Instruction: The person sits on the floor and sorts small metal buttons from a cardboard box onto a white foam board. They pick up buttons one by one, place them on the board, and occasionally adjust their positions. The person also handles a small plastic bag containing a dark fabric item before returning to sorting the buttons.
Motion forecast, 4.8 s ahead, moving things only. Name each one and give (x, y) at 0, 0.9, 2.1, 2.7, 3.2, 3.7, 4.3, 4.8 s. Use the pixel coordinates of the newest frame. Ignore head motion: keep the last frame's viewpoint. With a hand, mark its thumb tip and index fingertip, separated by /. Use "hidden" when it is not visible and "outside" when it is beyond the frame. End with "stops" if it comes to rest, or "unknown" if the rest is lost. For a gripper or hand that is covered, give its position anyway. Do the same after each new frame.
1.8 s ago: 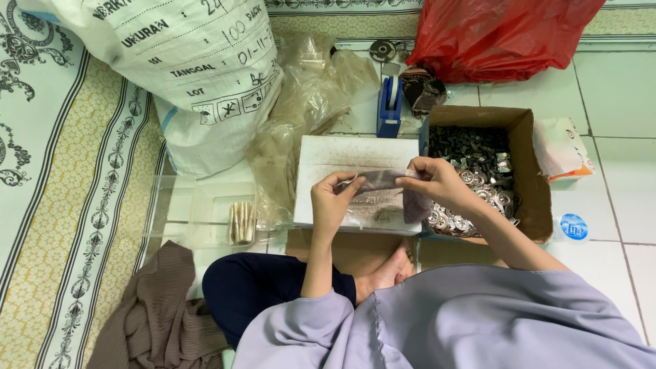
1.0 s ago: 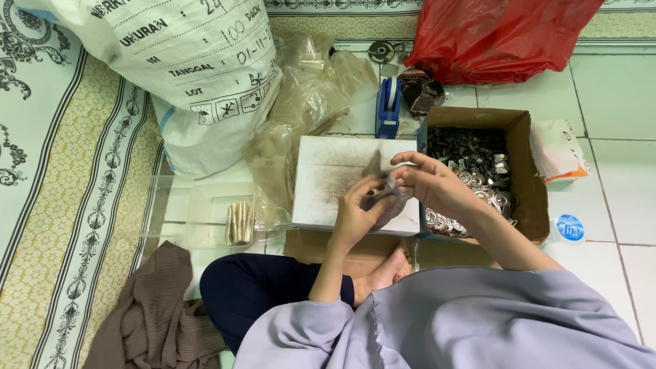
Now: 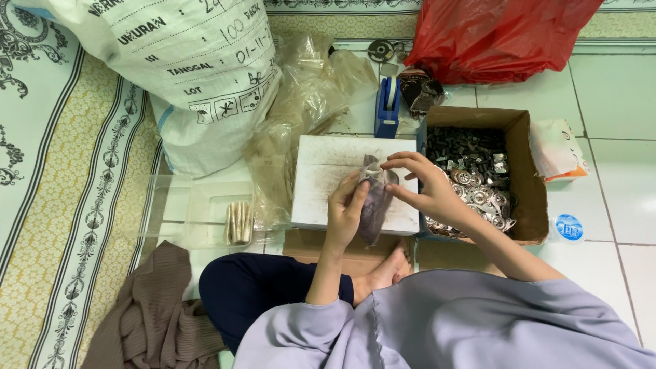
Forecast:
grey-purple cloth: (374, 200) (379, 206) (365, 193) (354, 124) (347, 125) stops
left hand: (367, 180)/(377, 174) (368, 175)/(366, 193) (369, 193)/(362, 182) (344, 143)/(337, 134) (349, 145)/(344, 134) (453, 192)/(455, 182) (441, 220)/(438, 205) (440, 219)/(442, 201)
right hand: (385, 191)/(382, 166) (378, 196)/(382, 184) (374, 200)/(362, 194) (352, 139)/(356, 136) (363, 141)/(364, 133) (458, 186)/(464, 174) (449, 227)/(456, 216) (453, 230)/(466, 205)

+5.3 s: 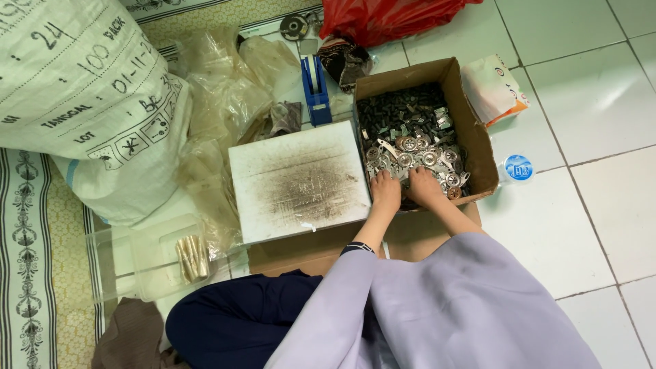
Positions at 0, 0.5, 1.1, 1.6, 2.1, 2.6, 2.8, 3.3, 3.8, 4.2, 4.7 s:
silver metal button: hidden (397, 164) (402, 162) (396, 161) (396, 156) (323, 179) (312, 183) stops
left hand: (393, 185)/(393, 184) (397, 163)/(392, 163) (396, 160)/(393, 159) (399, 160)/(390, 161) (393, 158)/(393, 162) (318, 178)/(315, 182) (307, 183)/(304, 186) (312, 191)/(309, 186) (367, 172)/(366, 163) (390, 187)/(391, 169) (389, 186)/(392, 181)
right hand: (404, 192)/(413, 177) (408, 166)/(412, 169) (410, 167)/(411, 168) (398, 164)/(400, 158) (398, 156)/(400, 153) (330, 180)/(327, 166) (319, 196)/(312, 180) (325, 206)/(318, 184) (376, 164)/(382, 144) (399, 194)/(401, 167) (396, 196)/(399, 181)

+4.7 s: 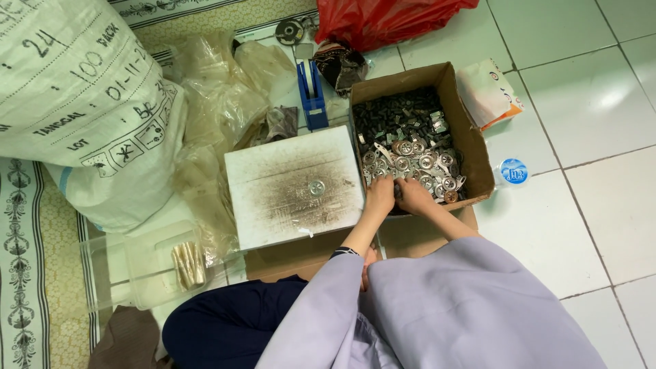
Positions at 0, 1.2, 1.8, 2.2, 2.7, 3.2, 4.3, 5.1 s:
copper metal button: hidden (399, 164) (386, 157) (331, 170) (325, 185) stops
left hand: (387, 190)/(390, 185) (396, 169)/(395, 164) (382, 163)/(382, 158) (311, 183)/(308, 176) (321, 197)/(316, 186) (318, 195)/(314, 185) (392, 194)/(387, 192) (389, 169)/(388, 175)
right hand: (394, 200)/(397, 185) (405, 165)/(404, 161) (388, 159)/(389, 154) (335, 173)/(331, 171) (332, 194)/(322, 184) (337, 194)/(326, 185) (397, 197)/(396, 185) (389, 164)/(390, 162)

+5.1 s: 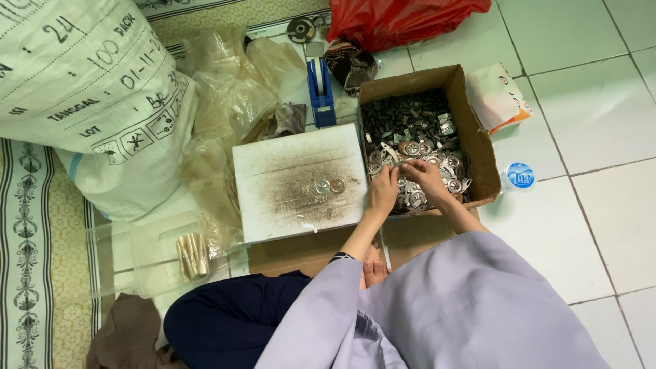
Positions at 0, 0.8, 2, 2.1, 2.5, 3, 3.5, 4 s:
silver metal button: (398, 165) (397, 160) (347, 180) stops
left hand: (398, 170)/(396, 176) (391, 165)/(392, 167) (337, 198)/(332, 179) (341, 193)/(334, 171) (407, 184)/(415, 165) (391, 196)/(393, 194) (392, 193)/(392, 190) (397, 169)/(395, 167)
right hand: (398, 165)/(399, 163) (400, 161)/(400, 159) (350, 188)/(348, 171) (359, 172)/(362, 161) (400, 194)/(402, 173) (404, 199)/(405, 186) (400, 202)/(405, 197) (394, 171)/(393, 166)

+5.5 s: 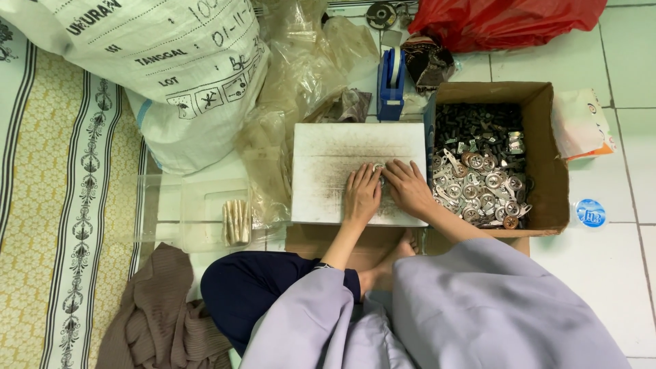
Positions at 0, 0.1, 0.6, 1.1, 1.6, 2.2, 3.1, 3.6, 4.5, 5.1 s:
silver metal button: hidden hidden hidden hidden hidden (470, 179) (438, 166) (395, 172) stops
left hand: (379, 182)/(380, 168) (381, 183)/(381, 171) (383, 183)/(381, 173) (464, 201)/(471, 190) (449, 204)/(453, 199) (478, 188)/(467, 176) (436, 170)/(428, 174) (386, 185)/(383, 173) (386, 185)/(384, 169) (458, 202)/(472, 178)
right hand: (391, 183)/(382, 168) (393, 181)/(388, 165) (409, 183)/(407, 170) (462, 198)/(472, 177) (464, 212)/(463, 200) (479, 186)/(475, 183) (443, 168)/(446, 156) (401, 175)/(398, 165) (401, 191)/(397, 171) (456, 214)/(460, 188)

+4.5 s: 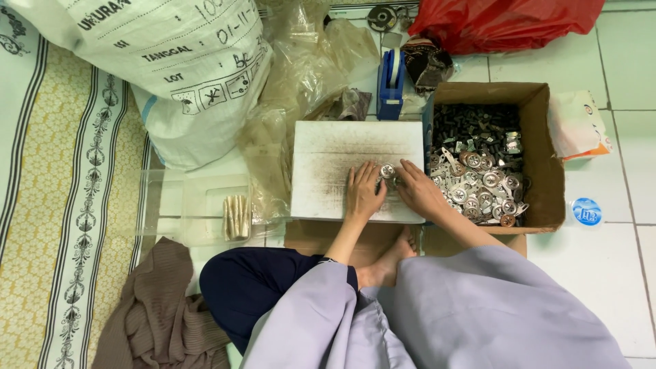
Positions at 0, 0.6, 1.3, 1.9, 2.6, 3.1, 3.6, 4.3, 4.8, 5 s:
silver metal button: hidden hidden hidden (465, 180) (457, 164) (409, 164) (403, 167) stops
left hand: (383, 182)/(381, 166) (455, 200)/(469, 176) (443, 196)/(447, 198) (466, 188)/(463, 172) (452, 168)/(450, 161) (390, 179)/(388, 165) (393, 185)/(389, 170) (394, 187)/(390, 170) (390, 186)/(392, 171) (388, 176)/(386, 159)
right hand: (399, 188)/(394, 167) (453, 212)/(457, 186) (456, 208)/(456, 198) (464, 184)/(464, 178) (455, 166)/(456, 164) (412, 165)/(412, 165) (402, 182)/(401, 174) (407, 184)/(401, 175) (402, 188)/(400, 173) (421, 176)/(422, 165)

